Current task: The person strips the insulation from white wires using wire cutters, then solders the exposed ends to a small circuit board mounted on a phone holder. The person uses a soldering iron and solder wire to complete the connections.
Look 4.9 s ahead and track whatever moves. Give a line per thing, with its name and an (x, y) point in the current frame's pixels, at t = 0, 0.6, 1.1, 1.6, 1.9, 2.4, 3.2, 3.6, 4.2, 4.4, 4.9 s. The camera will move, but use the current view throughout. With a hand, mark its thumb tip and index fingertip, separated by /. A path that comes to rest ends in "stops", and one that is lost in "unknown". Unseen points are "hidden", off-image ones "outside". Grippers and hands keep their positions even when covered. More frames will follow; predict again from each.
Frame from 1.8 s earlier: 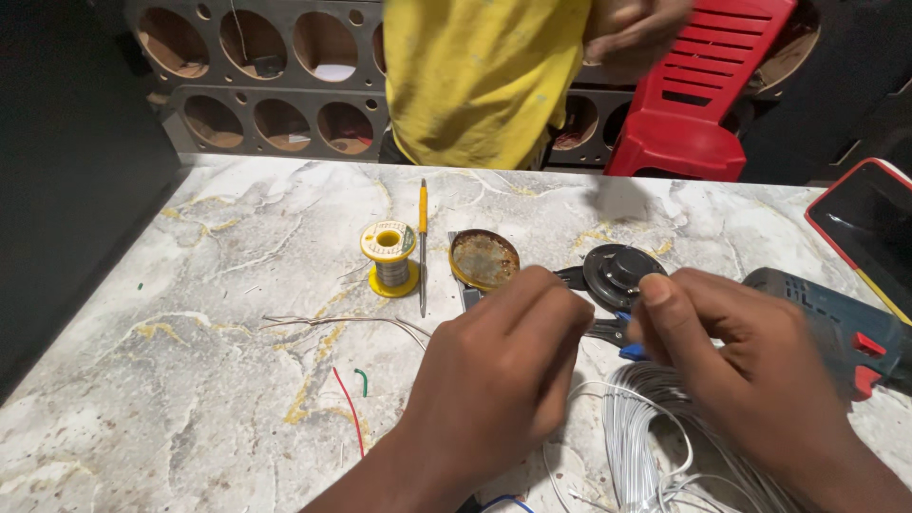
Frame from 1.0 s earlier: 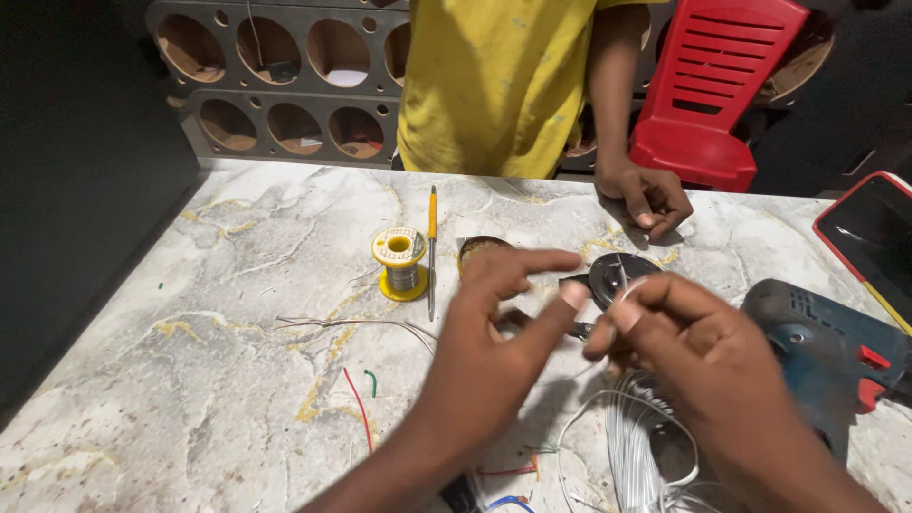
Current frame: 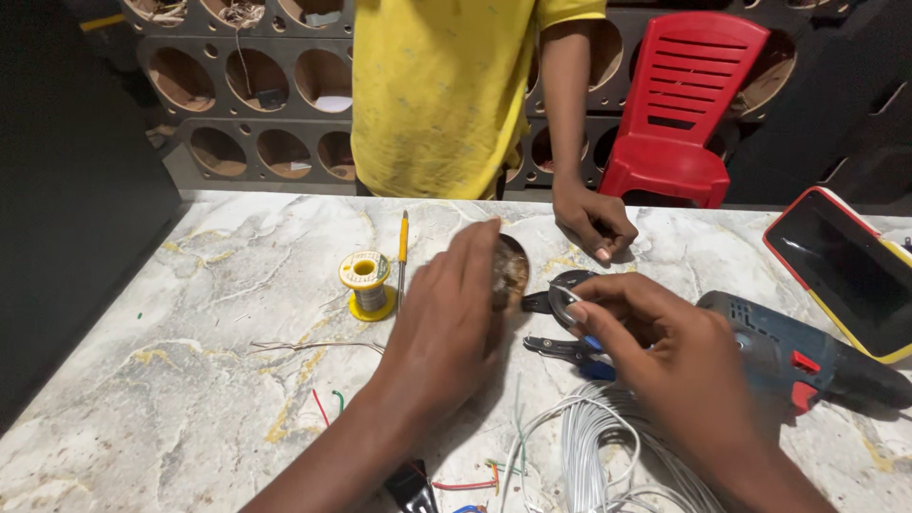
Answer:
round yellow flux tin: (510, 269) (533, 280) (544, 278) (551, 280) stops
white two-strand wire: (570, 294) (592, 292) (594, 297) (592, 302) (592, 302) (587, 309) (590, 308) (585, 312) (585, 312) (590, 307) (593, 303)
left hand: (499, 312)/(486, 220) (555, 325)/(534, 208) (556, 330)/(537, 223) (559, 334)/(546, 222) (560, 334)/(547, 220) (564, 334)/(551, 221) (565, 339)/(555, 225) (567, 339)/(555, 226) (566, 337)/(553, 221) stops
right hand: (585, 315)/(582, 292) (611, 319)/(604, 286) (611, 324)/(610, 292) (611, 331)/(610, 298) (612, 332)/(610, 296) (606, 337)/(607, 305) (609, 333)/(615, 306) (600, 335)/(606, 307) (607, 328)/(606, 302) (611, 325)/(610, 295) (613, 321)/(613, 297)

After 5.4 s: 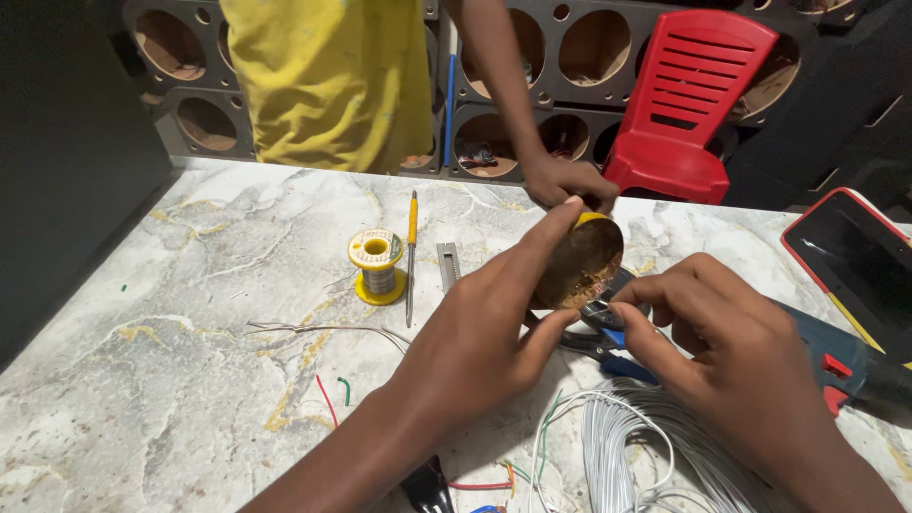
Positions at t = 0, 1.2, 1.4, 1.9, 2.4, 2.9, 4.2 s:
round yellow flux tin: (581, 262) (588, 274) (589, 275) (591, 275) (592, 277) (589, 273) (504, 262)
white two-strand wire: (603, 302) (600, 308) (600, 308) (599, 312) (593, 311) (600, 311) (618, 289)
left hand: (572, 320)/(571, 194) (580, 332)/(582, 202) (579, 333)/(584, 201) (580, 336)/(583, 206) (580, 334)/(586, 208) (578, 329)/(583, 202) (524, 300)/(477, 234)
right hand: (627, 326)/(631, 302) (624, 340)/(612, 306) (624, 340)/(613, 306) (621, 340)/(614, 304) (618, 336)/(610, 306) (625, 327)/(621, 302) (634, 301)/(632, 284)

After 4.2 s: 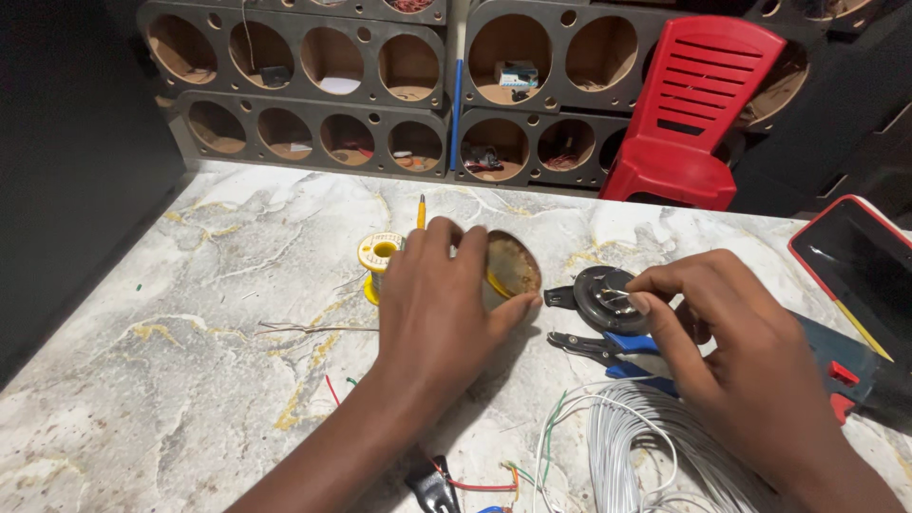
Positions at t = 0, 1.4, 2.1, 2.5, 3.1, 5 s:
white two-strand wire: (624, 295) (486, 218) (476, 220) (480, 220) (500, 215) hidden
black horn tweeter with red and white rim: (858, 274) (858, 274) (911, 242) (911, 251) (902, 503) (268, 458)
left hand: (530, 305)/(484, 238) (486, 235)/(498, 218) (473, 229)/(486, 217) (479, 228)/(492, 221) (496, 227)/(507, 227) unknown
right hand: (641, 307)/(639, 290) (886, 288)/outside outside outside outside (485, 512)/(490, 432)

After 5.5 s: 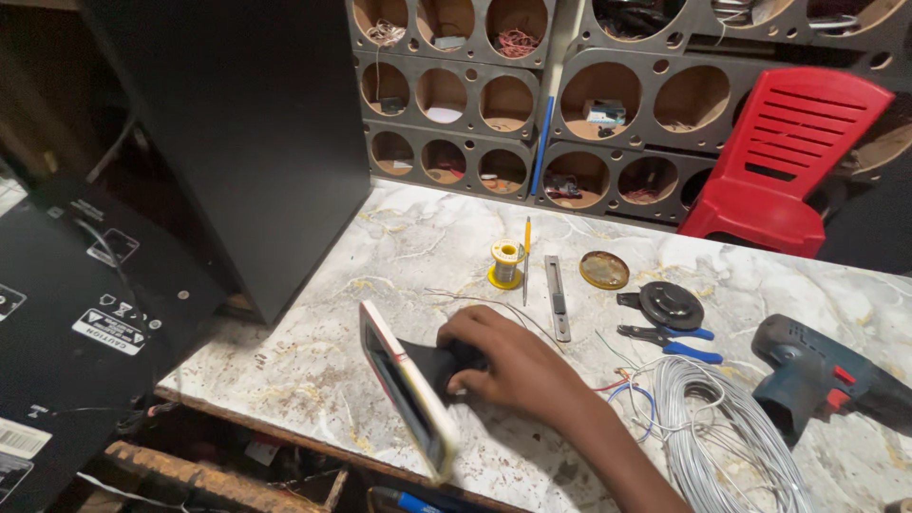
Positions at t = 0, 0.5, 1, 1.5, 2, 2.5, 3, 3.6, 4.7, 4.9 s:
white two-strand wire: hidden hidden (508, 413) (529, 397) (503, 366) (519, 356) (514, 354) (530, 341) (557, 358) (558, 360)
black horn tweeter with red and white rim: (423, 378) (422, 398) (554, 400) (537, 386) (534, 377) (531, 398) (527, 400) (557, 308) (591, 355) (590, 354)
right hand: (451, 392)/(444, 341) (438, 448)/(473, 383) (547, 455)/(597, 408) (538, 461)/(580, 403) (595, 402)/(610, 397) (542, 457)/(555, 426) (553, 341)/(531, 320) (602, 341)/(603, 319) (657, 429)/(674, 423) (662, 421)/(650, 418)

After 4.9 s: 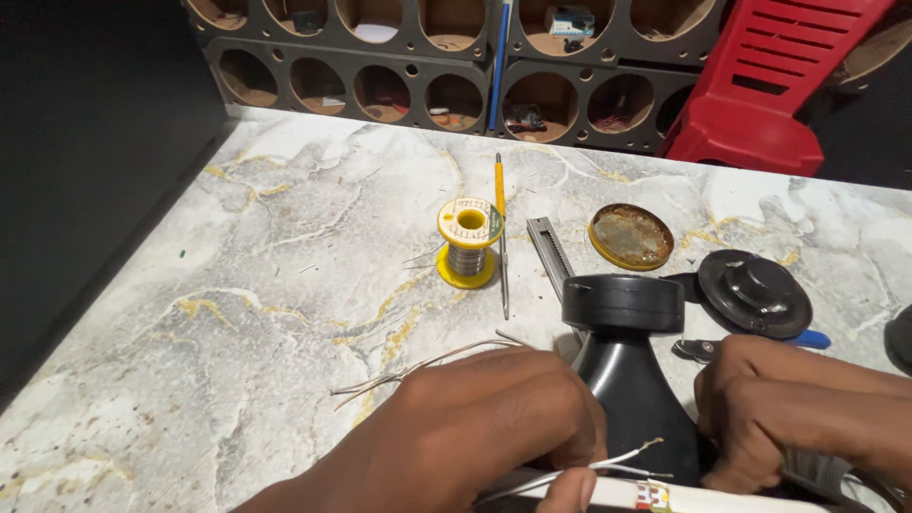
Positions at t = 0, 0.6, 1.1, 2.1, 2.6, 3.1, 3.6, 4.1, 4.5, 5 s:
white two-strand wire: (598, 466) (602, 423) (619, 421) (625, 421) (624, 422) (623, 417) (623, 417) (625, 421) (633, 431) (626, 417)
black horn tweeter with red and white rim: (630, 395) (631, 378) (647, 371) (645, 371) (647, 369) (646, 369) (645, 370) (648, 369) (653, 373) (646, 366)
left hand: (599, 477)/(567, 465) (588, 456)/(566, 430) (609, 456)/(588, 423) (616, 449)/(583, 433) (612, 452)/(585, 431) (616, 449)/(588, 423) (616, 448)/(589, 425) (620, 458)/(589, 433) (620, 465)/(588, 437) (618, 452)/(582, 431)
right hand: (767, 509)/(735, 493) (700, 492)/(706, 465) (727, 478)/(725, 450) (711, 484)/(718, 450) (716, 497)/(714, 452) outside/(707, 472) outside/(716, 489) outside/(735, 493) outside/(736, 479) (698, 466)/(660, 436)

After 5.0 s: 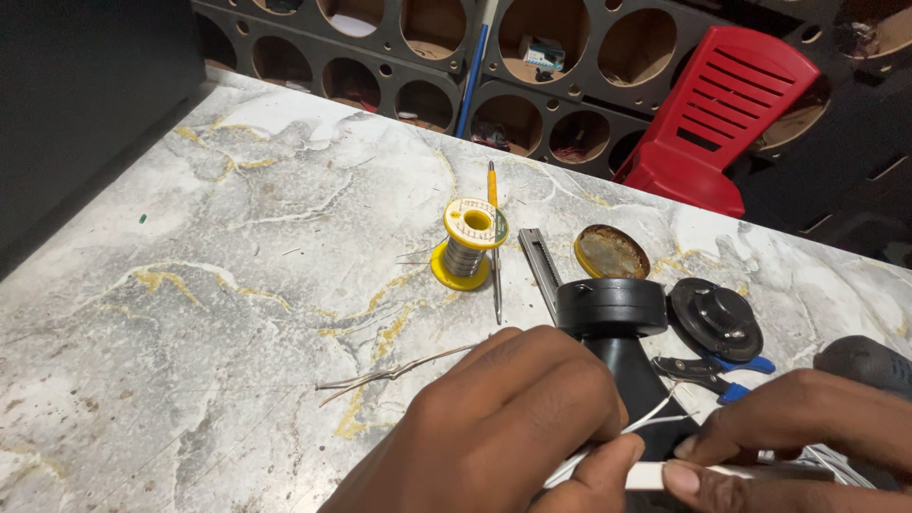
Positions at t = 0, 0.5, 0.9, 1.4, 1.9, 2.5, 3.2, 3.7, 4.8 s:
white two-strand wire: (634, 426) (665, 457) (625, 414) (648, 453) (659, 447) (662, 435) (654, 422) (676, 427) (656, 443)
left hand: (623, 459)/(591, 438) (647, 498)/(592, 469) (624, 461)/(570, 437) (627, 474)/(566, 442) (631, 476)/(561, 445) (629, 462)/(565, 444) (623, 447)/(567, 440) (631, 445)/(574, 446) (629, 458)/(571, 453)
right hand: (662, 479)/(629, 450) (735, 508)/(718, 469) outside/(695, 462) (726, 489)/(696, 460) (756, 512)/(709, 475) outside/(701, 478) outside/(704, 478) (754, 512)/(706, 474) (779, 507)/(732, 469)

